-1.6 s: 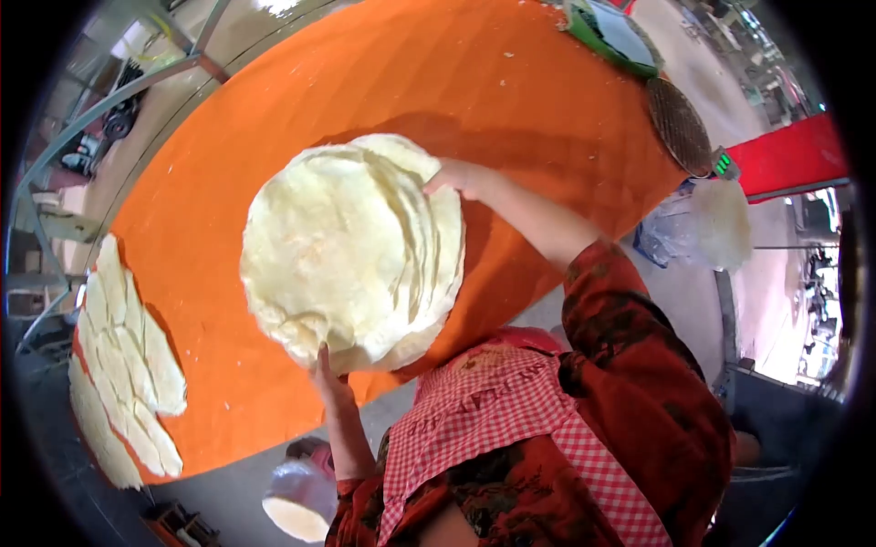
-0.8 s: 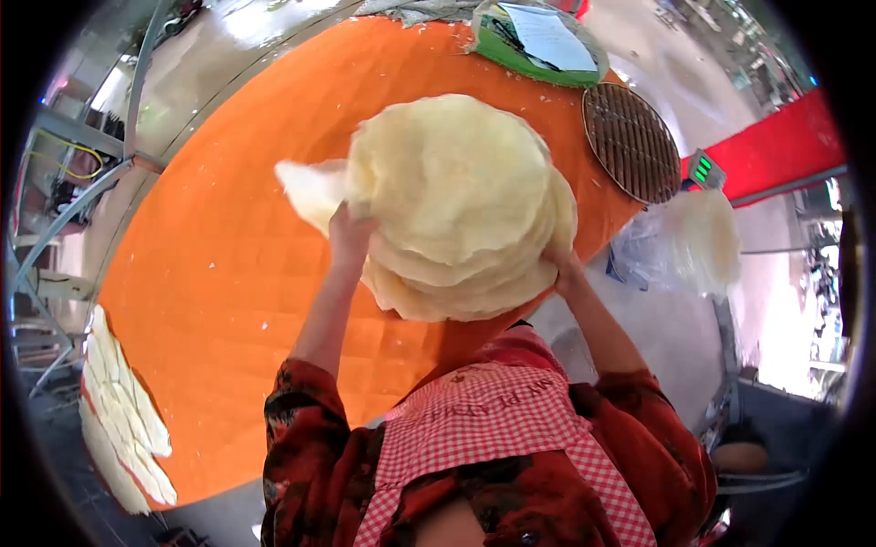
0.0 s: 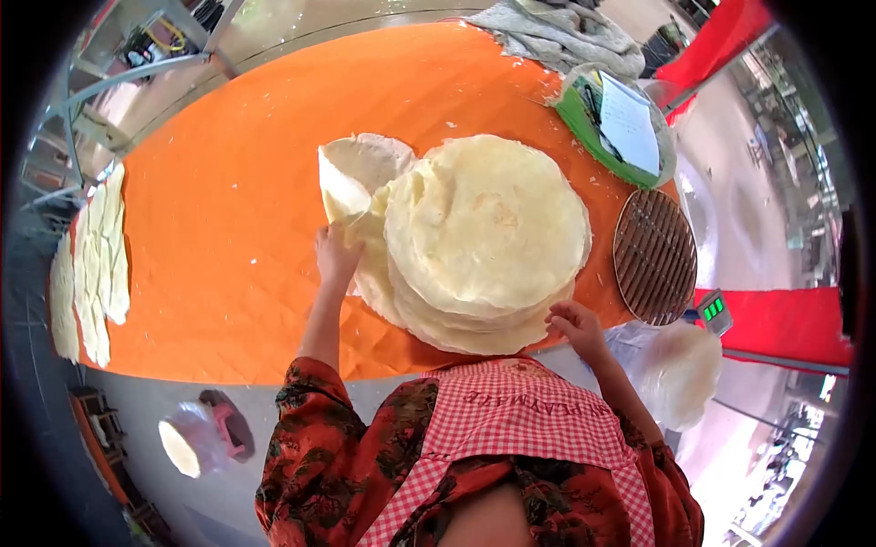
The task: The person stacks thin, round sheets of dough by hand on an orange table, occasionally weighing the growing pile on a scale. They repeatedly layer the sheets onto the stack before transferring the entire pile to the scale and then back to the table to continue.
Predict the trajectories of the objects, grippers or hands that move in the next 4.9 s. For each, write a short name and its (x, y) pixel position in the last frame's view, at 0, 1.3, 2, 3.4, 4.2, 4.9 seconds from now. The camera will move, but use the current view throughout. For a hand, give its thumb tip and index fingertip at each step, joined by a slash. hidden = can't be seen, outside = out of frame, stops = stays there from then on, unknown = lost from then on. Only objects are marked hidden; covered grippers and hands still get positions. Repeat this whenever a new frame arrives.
large stack of round dough sheets: (472, 243) (461, 258) stops
bunch of thin round dough sheets: hidden (634, 85) (526, 222) (505, 223) (507, 220) (571, 71)
left hand: (354, 239)/(335, 229) outside (465, 309)/(453, 299) (468, 305)/(448, 300) (482, 290)/(481, 285) (479, 294)/(479, 289)
right hand: (555, 319)/(552, 311) (613, 164)/(643, 121) (536, 254)/(534, 253) (502, 277)/(498, 272) (501, 280)/(500, 271) outside

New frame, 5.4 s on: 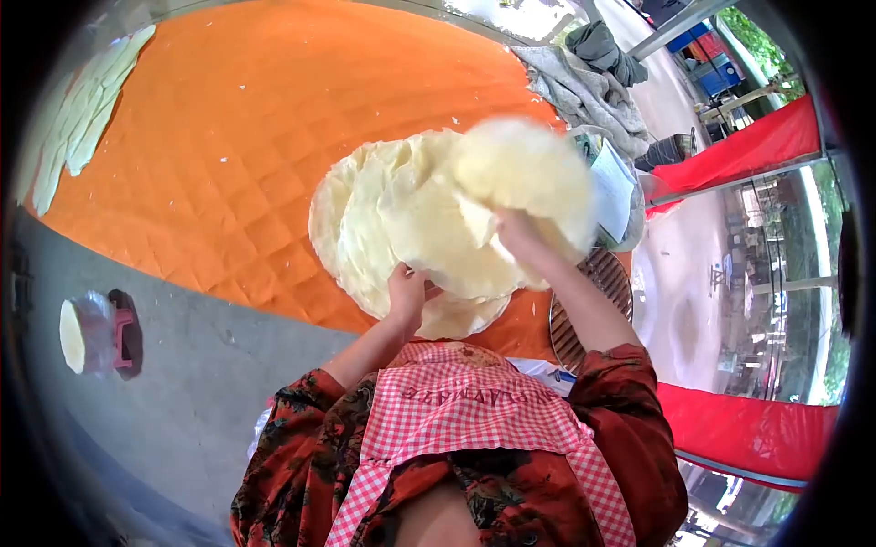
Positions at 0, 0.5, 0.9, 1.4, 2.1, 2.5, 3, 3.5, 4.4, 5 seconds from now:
bunch of thin round dough sheets: (523, 185) (518, 142) (538, 190) (583, 167) (465, 209) (477, 200) (460, 203) (470, 210) (498, 182) (421, 213)
left hand: (423, 270)/(426, 261) (430, 272)/(430, 267) (446, 243)/(459, 255) (522, 133)/(532, 133) (398, 258)/(383, 248) (404, 259)/(385, 248) (403, 246)/(405, 246) (405, 256)/(409, 249) (411, 238)/(430, 234) (379, 212)/(373, 201)
right hand: (511, 211)/(505, 198) (524, 199)/(522, 202) (569, 181)/(556, 175) (647, 199)/(641, 171) (463, 271)/(453, 257) (474, 246)/(463, 234) (452, 275)/(447, 263) (412, 224)/(425, 221) (603, 156)/(593, 135) (490, 242)/(483, 236)

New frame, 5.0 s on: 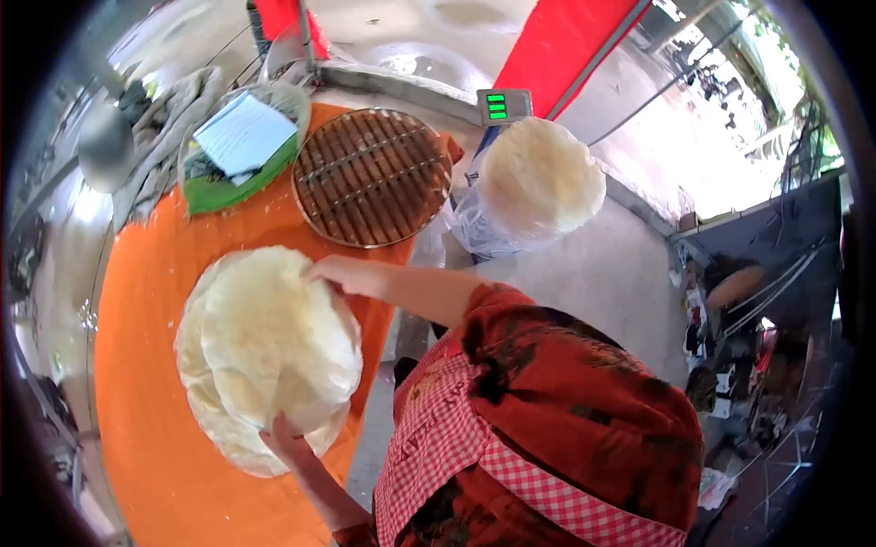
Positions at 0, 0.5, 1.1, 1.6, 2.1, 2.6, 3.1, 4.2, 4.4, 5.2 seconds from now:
bunch of thin round dough sheets: (281, 339) (422, 207) (517, 189) (538, 170) (519, 197) (525, 197) (548, 179) hidden hidden hidden
bunch of thin round dough sheets: hidden hidden hidden hidden hidden hidden hidden (262, 354) (170, 384) (161, 363)
left hand: (273, 416)/(264, 413) (431, 194)/(389, 179) (511, 180)/(494, 173) (518, 129)/(504, 122) (490, 159)/(478, 149) (501, 155)/(479, 147) (486, 264)/(467, 262) (372, 438)/(359, 440) (360, 431)/(354, 430) (348, 405)/(352, 398)
right hand: (310, 284)/(302, 288) (516, 136)/(504, 126) (586, 182)/(580, 181) (612, 170)/(604, 168) (582, 207)/(576, 215) (597, 188)/(608, 191) (602, 190)/(605, 182) (303, 332)/(307, 327) (165, 324)/(166, 315) (129, 304)/(135, 308)

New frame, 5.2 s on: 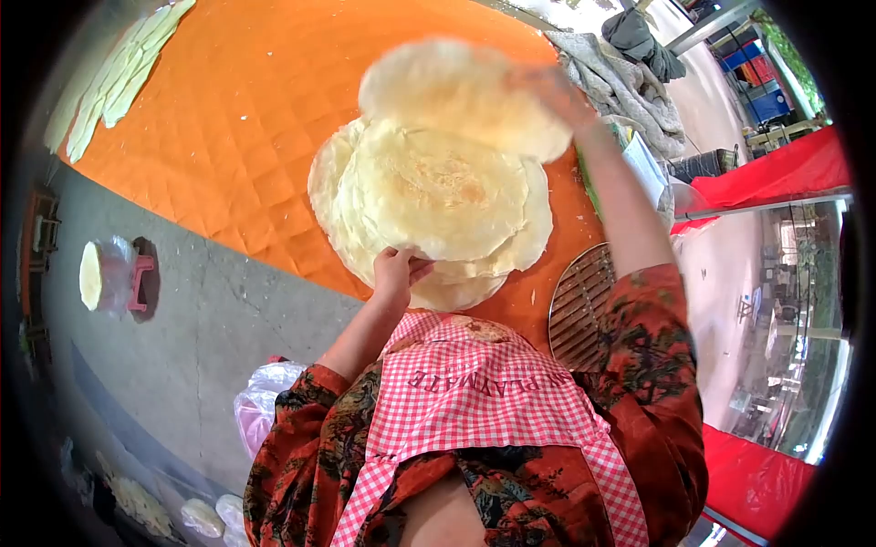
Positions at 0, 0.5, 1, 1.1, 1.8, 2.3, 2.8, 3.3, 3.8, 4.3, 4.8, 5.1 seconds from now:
bunch of thin round dough sheets: (463, 98) (438, 171) (437, 166) (448, 147) (475, 181) (466, 180) (574, 81) (465, 183) (477, 164) (445, 177) stops
left hand: (410, 245)/(414, 248) (411, 247)/(417, 249) (422, 241)/(426, 234) (409, 248)/(408, 236) (414, 238)/(426, 236) (431, 240)/(431, 234) (424, 240)/(424, 240) (422, 241)/(429, 243) (367, 211)/(363, 201) (368, 211)/(365, 209) (368, 215)/(375, 209) (383, 219)/(382, 211)
right hand: (512, 84)/(505, 86) (456, 226)/(452, 224) (442, 232)/(447, 226) (481, 165)/(478, 165) (475, 236)/(471, 235) (441, 244)/(445, 221) (620, 55)/(617, 55) (463, 241)/(458, 238) (521, 161)/(516, 165) (434, 231)/(434, 232) (427, 221)/(427, 218) (406, 234)/(412, 215)

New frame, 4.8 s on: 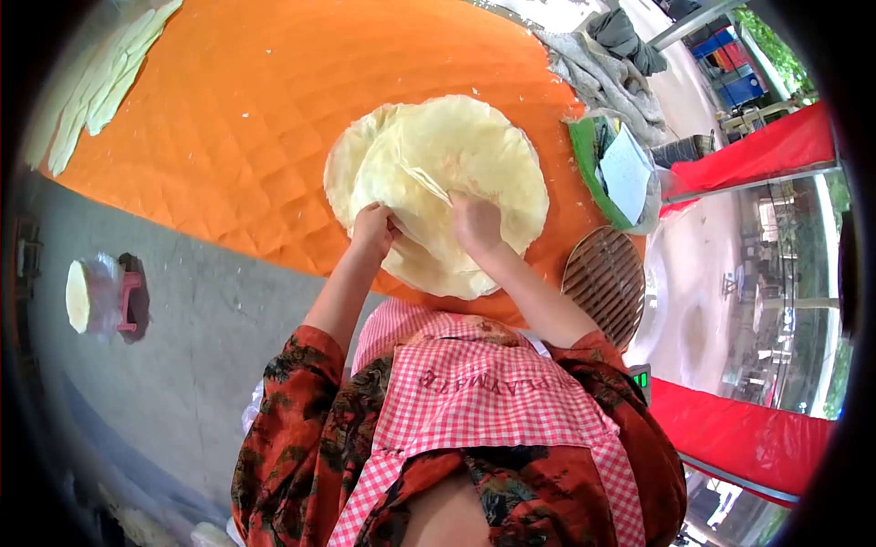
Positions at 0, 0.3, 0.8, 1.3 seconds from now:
bunch of thin round dough sheets: (468, 164) (467, 167) (551, 96) (623, 50)
right hand: (456, 209)/(454, 206) (433, 223)/(438, 204) (605, 63)/(599, 54) (676, 17)/(658, 0)

